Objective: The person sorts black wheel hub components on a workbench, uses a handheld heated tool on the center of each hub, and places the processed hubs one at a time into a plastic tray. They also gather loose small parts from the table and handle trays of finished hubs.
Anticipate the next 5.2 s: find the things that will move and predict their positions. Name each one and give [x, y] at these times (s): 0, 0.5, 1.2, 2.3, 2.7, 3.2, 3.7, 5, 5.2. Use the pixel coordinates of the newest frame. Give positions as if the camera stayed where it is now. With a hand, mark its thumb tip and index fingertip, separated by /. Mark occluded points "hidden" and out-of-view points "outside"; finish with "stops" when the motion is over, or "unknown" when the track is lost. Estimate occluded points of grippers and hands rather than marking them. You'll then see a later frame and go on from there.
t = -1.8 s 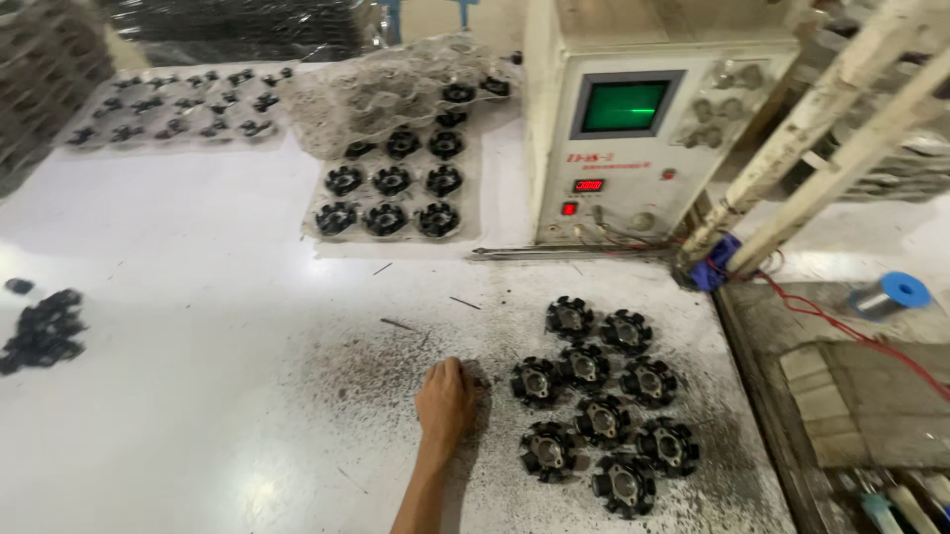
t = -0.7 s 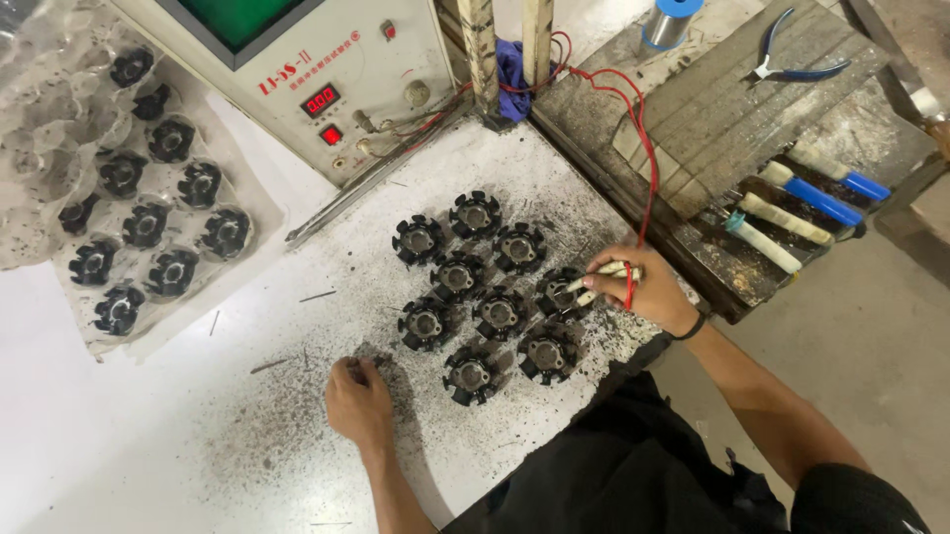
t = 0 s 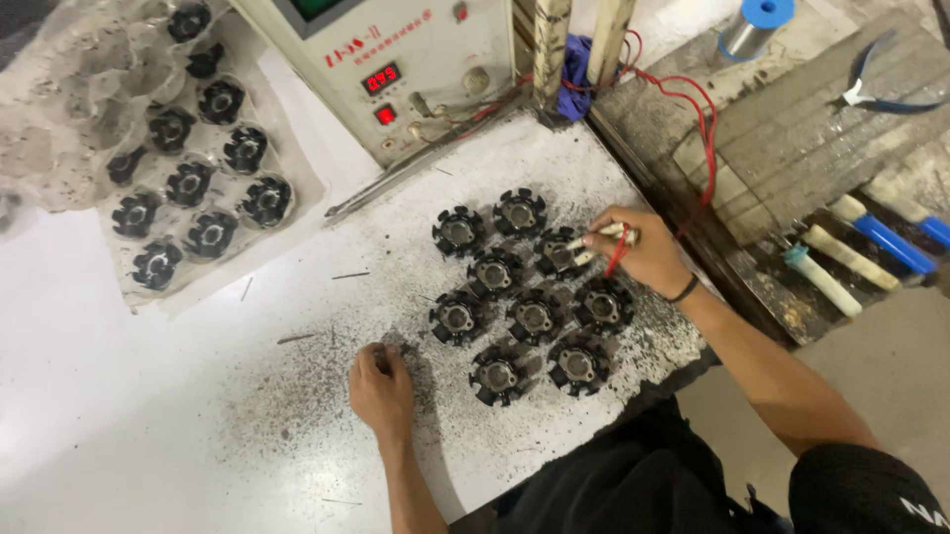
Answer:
white probe tool with red leads: [606, 242] [566, 188] [486, 203] [574, 296] [612, 342] [613, 355] [532, 363] [489, 297] [601, 166]
left hand: [390, 347]/[384, 349] [388, 346]/[383, 350] [390, 344]/[383, 347] [390, 346]/[384, 349] [391, 349]/[385, 352] [392, 345]/[384, 345] [376, 346]/[373, 345] [371, 353]/[373, 344] [372, 353]/[374, 347]
right hand: [586, 242]/[589, 233] [548, 195]/[554, 188] [466, 212]/[471, 203] [556, 303]/[556, 295] [595, 347]/[595, 337] [593, 359]/[593, 347] [516, 366]/[516, 355] [478, 301]/[480, 294] [591, 173]/[575, 155]

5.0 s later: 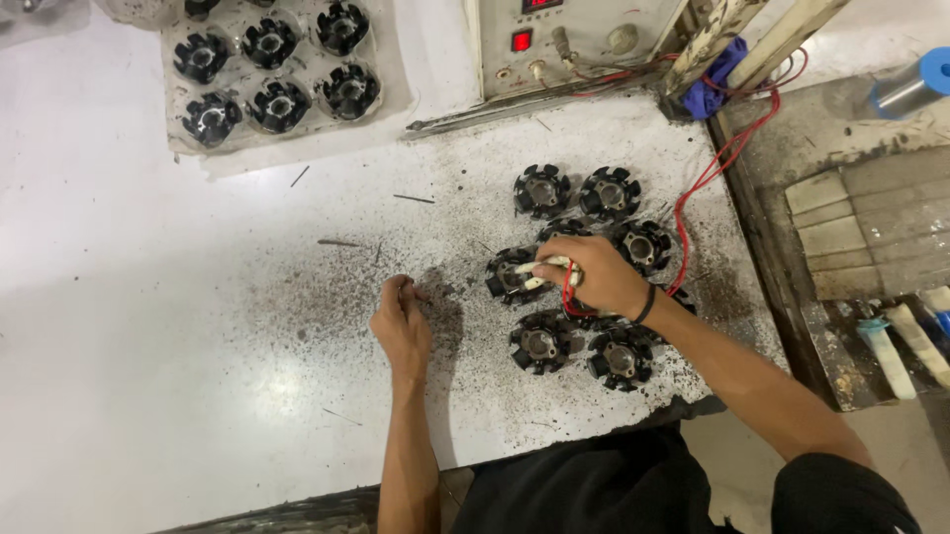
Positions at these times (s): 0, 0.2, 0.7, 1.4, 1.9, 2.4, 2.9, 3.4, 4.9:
white probe tool with red leads: [549, 271] [728, 177] hidden hidden hidden hidden hidden hidden hidden
thin metal wire: hidden hidden hidden [416, 332] [417, 361] [418, 364] hidden hidden hidden
left hand: [405, 286]/[409, 279] [407, 287]/[409, 282] [483, 340]/[481, 307] [413, 427]/[408, 435] [419, 417]/[422, 407] [480, 445]/[427, 418] [269, 113]/[203, 44] [224, 8]/[205, 31] [277, 121]/[205, 72]
right hand: [538, 271]/[541, 265] [713, 181]/[705, 157] [510, 328]/[495, 321] [445, 206]/[442, 204] [389, 278]/[357, 229] [391, 276]/[359, 229] [391, 278]/[361, 233] [379, 274]/[355, 238] [391, 279]/[366, 237]

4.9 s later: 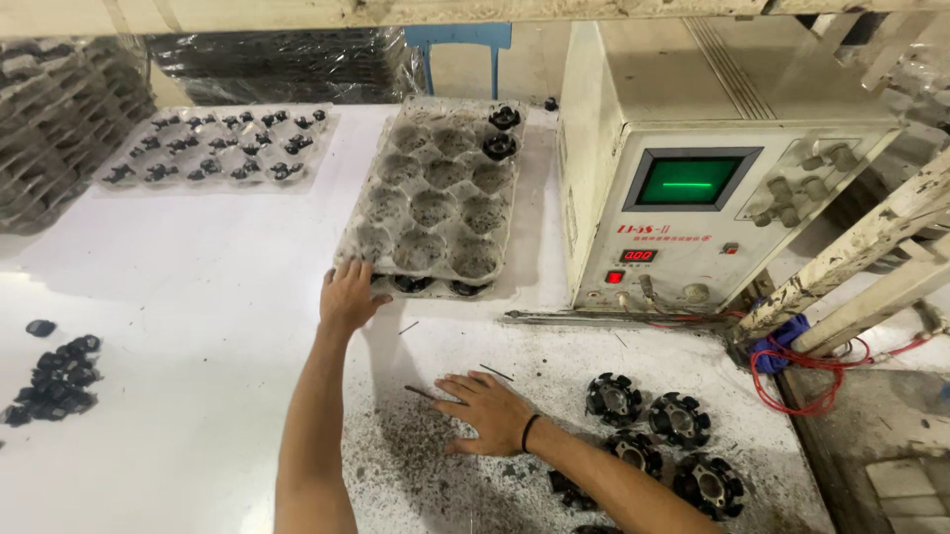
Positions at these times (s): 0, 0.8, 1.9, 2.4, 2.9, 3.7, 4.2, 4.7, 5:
clear plastic tray: [438, 190] [427, 196] [382, 311] stops
clear plastic tray full of hubs: [423, 288] [415, 291] [369, 463] [364, 479] [364, 479] hidden hidden hidden hidden
black wheel hub: [613, 399] [613, 399] [613, 399] [624, 436] [631, 457] [509, 410] [438, 337] [378, 346] [378, 346]
black wheel hub: [631, 454] [631, 454] [631, 454] hidden hidden [510, 426] [436, 350] [444, 352] [444, 352]
black wheel hub: [572, 487] [572, 487] [572, 487] [580, 483] outside [365, 413] [296, 417] stops
black wheel hub: outside outside outside outside outside [511, 437] [437, 422] stops
black wheel hub: outside outside outside outside outside [371, 422] stops
left hand: [406, 294]/[373, 252] [374, 279]/[363, 264] [302, 458]/[301, 446] [555, 519]/[579, 488] outside [387, 434]/[364, 412] [319, 404]/[291, 408] [292, 420]/[291, 412] [310, 421]/[297, 408]
right hand: [448, 452]/[436, 404] [464, 254]/[508, 221] [500, 416]/[510, 412] [603, 467]/[624, 430] [620, 495]/[643, 467] [502, 474]/[499, 413] [399, 380]/[426, 344] [526, 395]/[528, 365] [650, 425]/[668, 374]

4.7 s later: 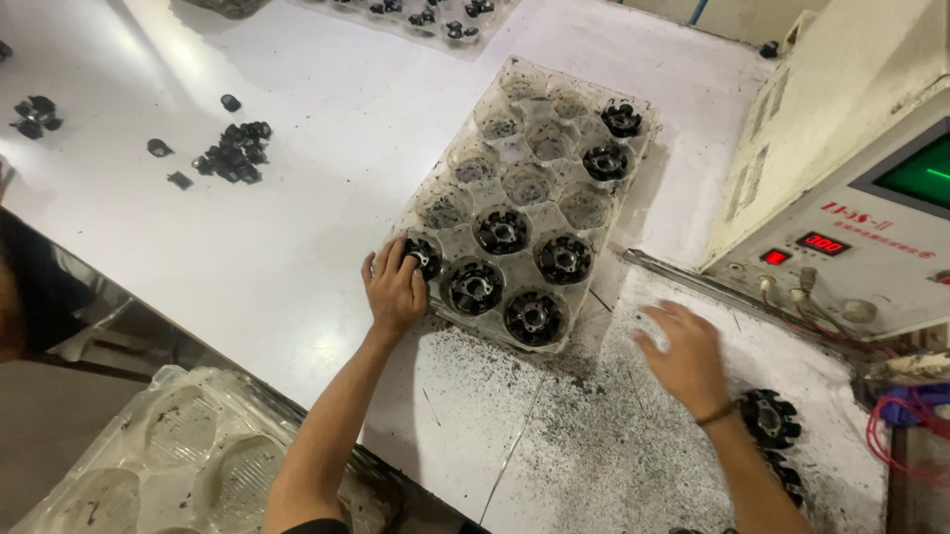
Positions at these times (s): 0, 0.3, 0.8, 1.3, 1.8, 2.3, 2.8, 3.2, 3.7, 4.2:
black wheel hub: [767, 418] [761, 410] [761, 467] [506, 226] [466, 162] [479, 164] stops
black wheel hub: [782, 481] [782, 481] [760, 481] [506, 235] [447, 206] stops
black wheel hub: outside outside hidden hidden hidden hidden outside outside [715, 481] [584, 202]
black wheel hub: outside outside hidden hidden hidden hidden outside [670, 472] [525, 180] [589, 38]
left hand: [422, 258]/[420, 252] [433, 266]/[424, 251] [435, 328]/[430, 308] [462, 454]/[456, 431] [491, 436]/[455, 404] [503, 457]/[480, 421] outside [659, 510]/[674, 494] [551, 226]/[551, 189] [495, 298]/[419, 273]
right hand: [626, 330]/[638, 305] [728, 411]/[771, 376] [744, 468]/[746, 432] [493, 266]/[511, 234] [425, 175]/[453, 147] [648, 425]/[629, 392] outside/[712, 528] outside/[705, 516] [699, 483]/[697, 443] [566, 238]/[582, 193]

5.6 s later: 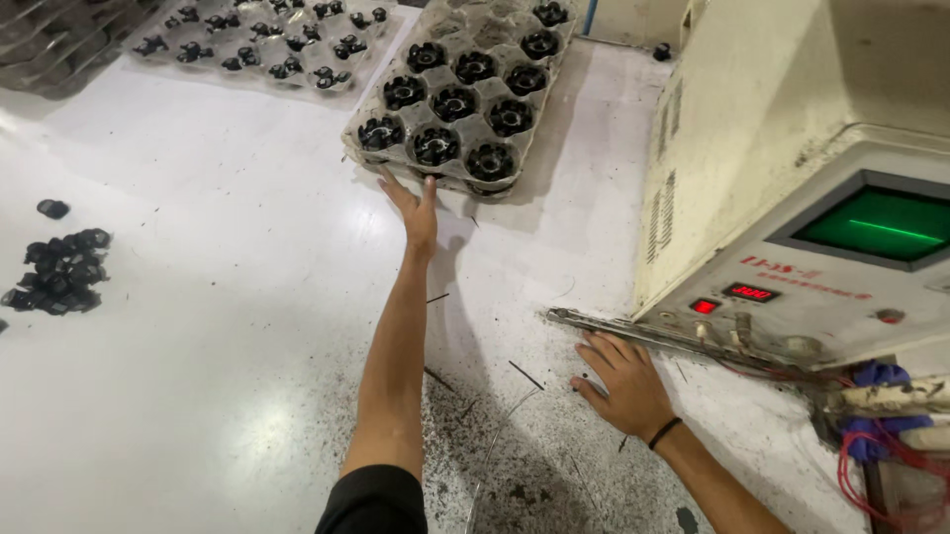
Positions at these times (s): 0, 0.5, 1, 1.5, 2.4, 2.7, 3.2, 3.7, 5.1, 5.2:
clear plastic tray: [472, 74] [434, 112] stops
left hand: [443, 145]/[375, 127] [328, 199]/[236, 144] [247, 315]/[171, 318] [236, 312]/[158, 316] [233, 314]/[140, 310] [226, 321]/[176, 318] [233, 320]/[229, 341] [227, 321]/[236, 347] [235, 320]/[188, 309] [234, 321]/[187, 310]
right hand: [577, 380]/[582, 348] [566, 382]/[577, 340] [564, 383]/[577, 339] [568, 373]/[577, 329] [562, 370]/[579, 330] [570, 361]/[604, 349] [578, 355]/[618, 376] stops

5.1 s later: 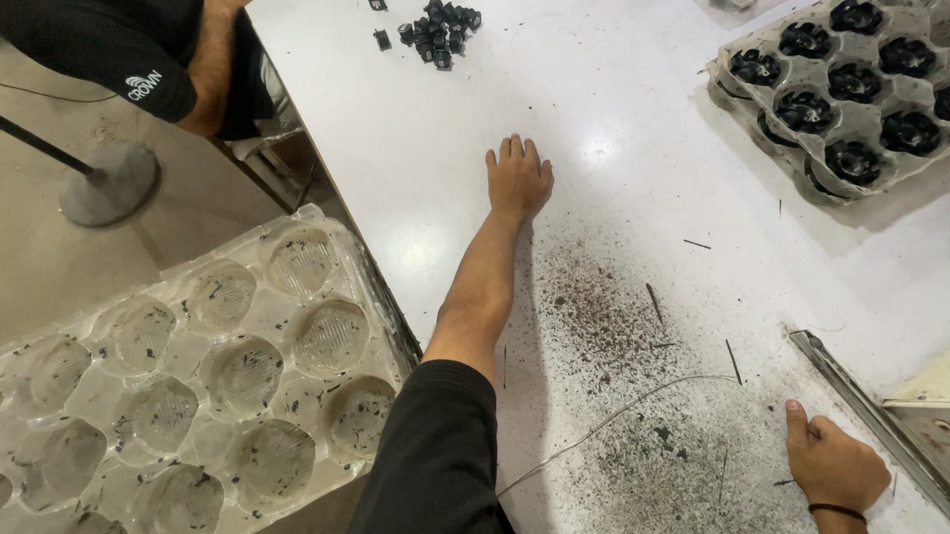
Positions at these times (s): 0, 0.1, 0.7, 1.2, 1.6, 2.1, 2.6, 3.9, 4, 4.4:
left hand: [559, 151]/[533, 119] [558, 151]/[532, 119] [553, 149]/[529, 120] [552, 148]/[527, 119] [551, 145]/[528, 118] [552, 145]/[529, 118] [551, 144]/[528, 120] [561, 183]/[535, 154] stops
right hand: [785, 397]/[807, 446] [786, 396]/[808, 445] [788, 392]/[808, 433] [786, 377]/[806, 432] [787, 375]/[805, 431] [786, 389]/[808, 436] stops

